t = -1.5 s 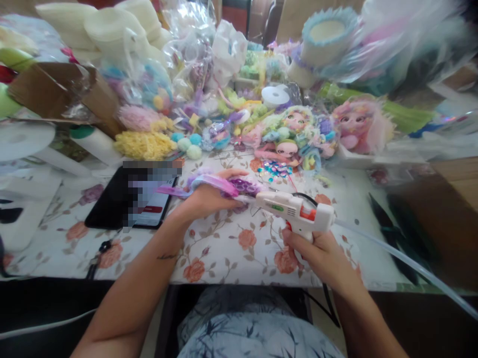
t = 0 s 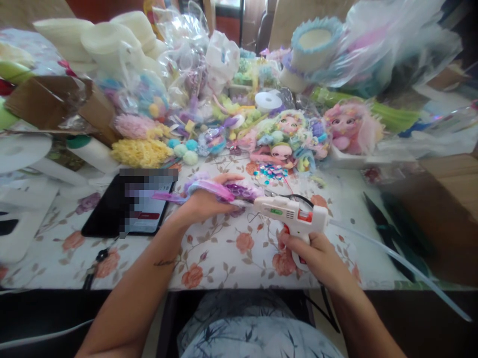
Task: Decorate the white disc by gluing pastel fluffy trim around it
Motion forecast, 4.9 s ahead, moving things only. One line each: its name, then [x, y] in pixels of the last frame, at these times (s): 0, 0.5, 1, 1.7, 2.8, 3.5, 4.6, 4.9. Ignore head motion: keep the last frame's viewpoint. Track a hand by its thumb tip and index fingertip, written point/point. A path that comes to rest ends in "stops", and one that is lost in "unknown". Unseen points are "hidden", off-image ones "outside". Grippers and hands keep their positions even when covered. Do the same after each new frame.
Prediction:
white hot glue gun: [296, 215] [292, 212] [296, 214] [298, 217] [291, 222] [293, 224] [295, 225] [292, 222]
right hand: [279, 236]/[287, 251] [276, 232]/[282, 248] [278, 233]/[285, 250] [281, 235]/[276, 237] [273, 238]/[271, 249] [275, 239]/[275, 252] [276, 240]/[277, 254] [274, 238]/[275, 247]

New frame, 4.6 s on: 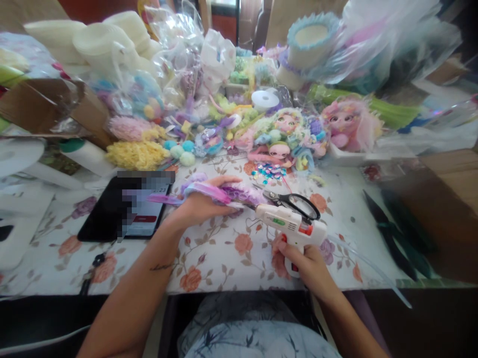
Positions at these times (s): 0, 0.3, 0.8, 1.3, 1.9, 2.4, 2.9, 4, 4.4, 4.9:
white hot glue gun: [294, 225] [291, 223] [295, 224] [294, 224] [295, 225] [298, 227] [296, 226] [299, 227] [298, 226] [309, 226]
white disc with purple decoration: [238, 199] [238, 199] [238, 199] [239, 199] [239, 199] [239, 199] [239, 200] [240, 199] [240, 199] [233, 189]
right hand: [274, 241]/[277, 255] [272, 239]/[274, 248] [276, 240]/[279, 258] [276, 241]/[278, 259] [276, 242]/[279, 260] [279, 241]/[283, 267] [277, 240]/[283, 267] [279, 241]/[285, 269] [279, 240]/[284, 268] [294, 240]/[288, 240]

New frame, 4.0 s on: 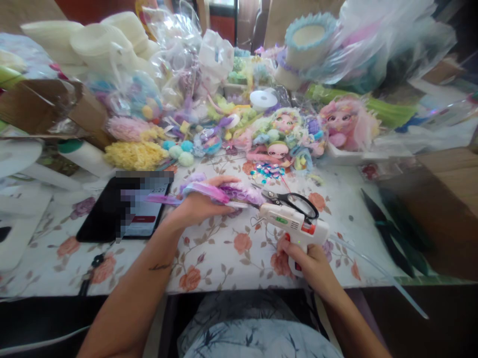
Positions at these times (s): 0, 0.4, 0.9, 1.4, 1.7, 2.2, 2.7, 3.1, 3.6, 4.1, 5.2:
white hot glue gun: [297, 226] [297, 224] [306, 225] [369, 193] [363, 190] stops
white disc with purple decoration: [239, 199] [239, 199] [231, 189] [224, 180] [227, 182] [226, 177] [222, 174] [223, 177] [229, 182] [238, 186] [245, 186]
pastel fluffy trim strip: [186, 191] [186, 191] [180, 187] [174, 182] [177, 184] [179, 194] [182, 203] [283, 214] [269, 231] stops
right hand: [278, 240]/[284, 268] [278, 239]/[283, 267] [293, 238]/[287, 239] [353, 197]/[350, 199] [351, 201]/[350, 200] [269, 211]/[264, 200] [212, 193]/[209, 200] [285, 211]/[280, 208] [286, 219]/[273, 214] [247, 196]/[252, 185] [253, 189]/[237, 180]

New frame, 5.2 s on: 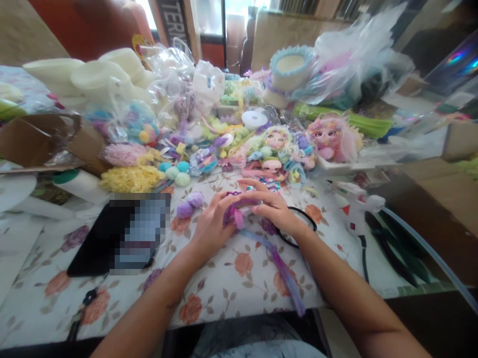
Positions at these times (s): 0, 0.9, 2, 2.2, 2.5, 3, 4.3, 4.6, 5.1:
white disc with purple decoration: [243, 206] [244, 206] [231, 197] [237, 205] [235, 207] [236, 208] [241, 213] stops
left hand: [236, 217]/[238, 197] [233, 217]/[245, 195] [222, 206]/[226, 183] [231, 213]/[234, 188] [237, 218]/[239, 193] [235, 219]/[239, 193] [239, 222]/[235, 191] [240, 223]/[236, 191] [242, 225]/[238, 192]
right hand: [251, 209]/[234, 201] [263, 206]/[251, 202] [244, 207]/[236, 204] [252, 202]/[235, 205] [247, 205]/[232, 208] [247, 204]/[231, 207] [256, 202]/[242, 191] [260, 203]/[242, 199] [261, 199]/[241, 201]

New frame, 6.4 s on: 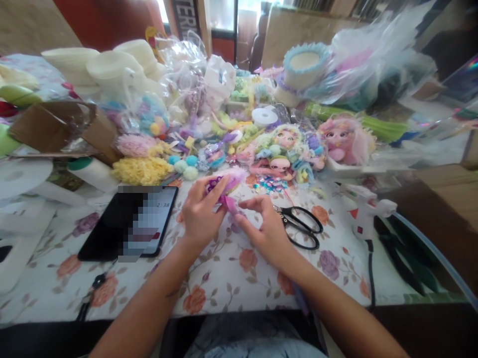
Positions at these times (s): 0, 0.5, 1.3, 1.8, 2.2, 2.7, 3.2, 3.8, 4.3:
white disc with purple decoration: [227, 187] [228, 187] [239, 201] [241, 206] [244, 209] [245, 210] [244, 217] [244, 224] [245, 225]
pastel fluffy trim strip: [238, 214] [234, 209] [275, 241] [276, 235] [284, 237] [286, 237] [282, 238] [281, 247] [281, 251]
left hand: [225, 195]/[232, 176] [225, 196]/[236, 180] [240, 209]/[243, 185] [243, 213]/[243, 185] [245, 217]/[243, 188] [245, 219]/[242, 188] [245, 223]/[245, 192] [244, 231]/[251, 199] [244, 233]/[254, 203]
right hand: [239, 216]/[248, 208] [242, 219]/[232, 209] [252, 196]/[260, 203] [252, 197]/[262, 205] [254, 199]/[274, 207] [255, 202]/[273, 209] [266, 211]/[272, 219] [255, 208]/[256, 215] [251, 217]/[253, 220]

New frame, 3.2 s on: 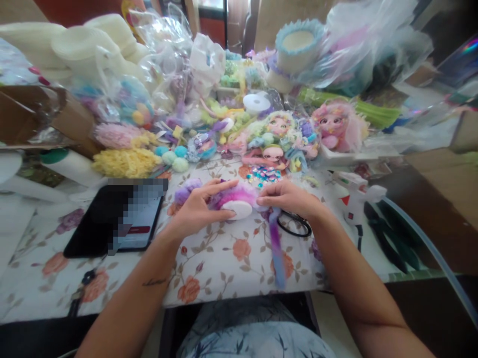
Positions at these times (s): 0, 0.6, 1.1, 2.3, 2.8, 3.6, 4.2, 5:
white disc with purple decoration: [236, 207] [236, 214] stops
pastel fluffy trim strip: [274, 227] [272, 235] [273, 239] stops
left hand: [237, 213]/[236, 182] [236, 221]/[243, 189] stops
right hand: [258, 201]/[265, 208] [246, 198]/[247, 204] [242, 206]/[245, 209] [243, 203]/[244, 210] [241, 206]/[244, 212] [240, 207]/[243, 212] [247, 206]/[249, 208] [250, 205]/[251, 211]

